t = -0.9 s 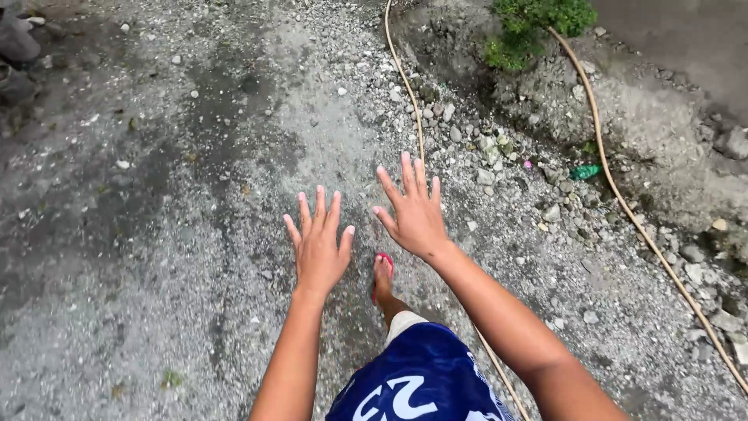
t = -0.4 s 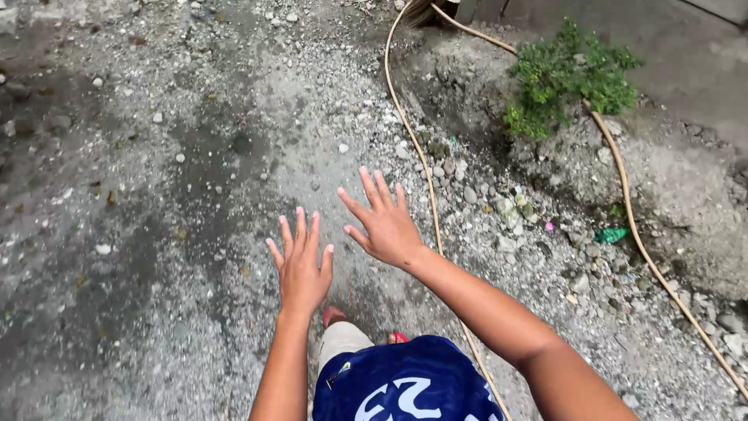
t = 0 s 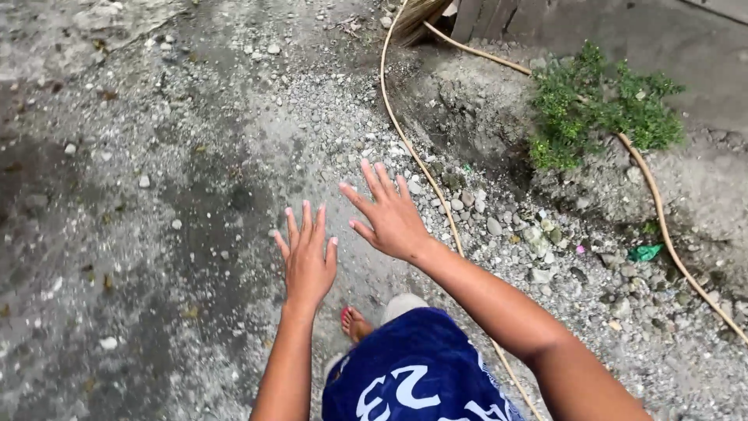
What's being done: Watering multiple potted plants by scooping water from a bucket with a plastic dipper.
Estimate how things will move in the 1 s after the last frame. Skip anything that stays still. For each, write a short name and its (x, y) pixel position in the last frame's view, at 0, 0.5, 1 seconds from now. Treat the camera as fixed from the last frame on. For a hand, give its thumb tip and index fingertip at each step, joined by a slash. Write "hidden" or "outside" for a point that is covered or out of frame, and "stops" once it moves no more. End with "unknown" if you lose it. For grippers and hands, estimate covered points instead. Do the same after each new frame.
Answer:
left hand: (334, 242)/(323, 209) (320, 71)/(317, 46) outside
right hand: (351, 222)/(341, 185) (332, 50)/(328, 25) outside

